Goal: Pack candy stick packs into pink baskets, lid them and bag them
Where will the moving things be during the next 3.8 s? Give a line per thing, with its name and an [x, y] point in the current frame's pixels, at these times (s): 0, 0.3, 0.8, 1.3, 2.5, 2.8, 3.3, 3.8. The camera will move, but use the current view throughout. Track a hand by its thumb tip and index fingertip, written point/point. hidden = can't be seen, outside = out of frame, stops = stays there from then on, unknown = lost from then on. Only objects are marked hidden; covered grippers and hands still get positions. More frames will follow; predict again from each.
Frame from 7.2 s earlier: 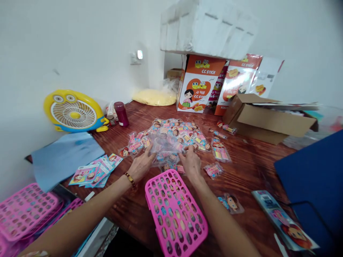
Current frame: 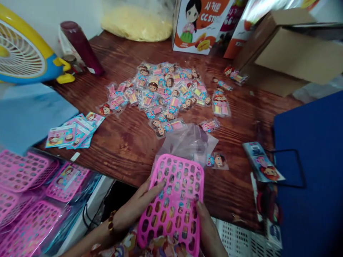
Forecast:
pink lidded basket of candy packs: [173, 203] [171, 207] [177, 204] [175, 201] [174, 187] [175, 167] [177, 163] [178, 153]
clear plastic bag: [185, 148] [181, 151] [184, 153] [183, 153] [179, 171] [177, 157] [177, 154] [179, 151]
left hand: [163, 182]/[167, 174] [160, 203]/[160, 185] [167, 219]/[160, 186] [163, 209]/[157, 184] [160, 221]/[154, 185] [158, 189]/[154, 179] [161, 184]/[154, 160] [161, 172]/[154, 161]

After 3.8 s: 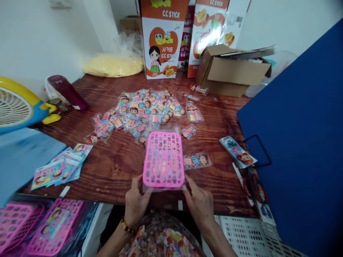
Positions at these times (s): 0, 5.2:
right hand: [185, 183]/[183, 175] outside

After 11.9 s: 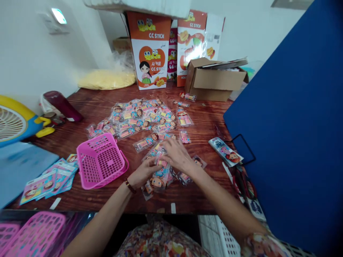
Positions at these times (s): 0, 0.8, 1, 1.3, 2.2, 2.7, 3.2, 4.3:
bunch of candy stick packs: [191, 170] [190, 171] [192, 172] [193, 175] [189, 181] [180, 190] [182, 175] [165, 165]
candy stick pack with cartoon boy: [154, 185] [161, 181] [160, 182] [159, 181] [177, 188] hidden hidden hidden
candy stick pack with cartoon boy: hidden [154, 155] [154, 155] [154, 155] [154, 155] [154, 155] [163, 159] hidden
left hand: [164, 168]/[164, 163] [149, 188]/[150, 177] [145, 189]/[143, 179] [145, 186]/[146, 183] [175, 206]/[172, 205] [172, 197]/[175, 198] [163, 183]/[163, 173] [156, 163]/[157, 152]
right hand: [162, 155]/[159, 147] [196, 172]/[192, 172] [190, 173]/[184, 172] [192, 178]/[189, 173] [185, 174]/[186, 169] [180, 190]/[183, 183] [177, 167]/[181, 162] [160, 163]/[164, 155]

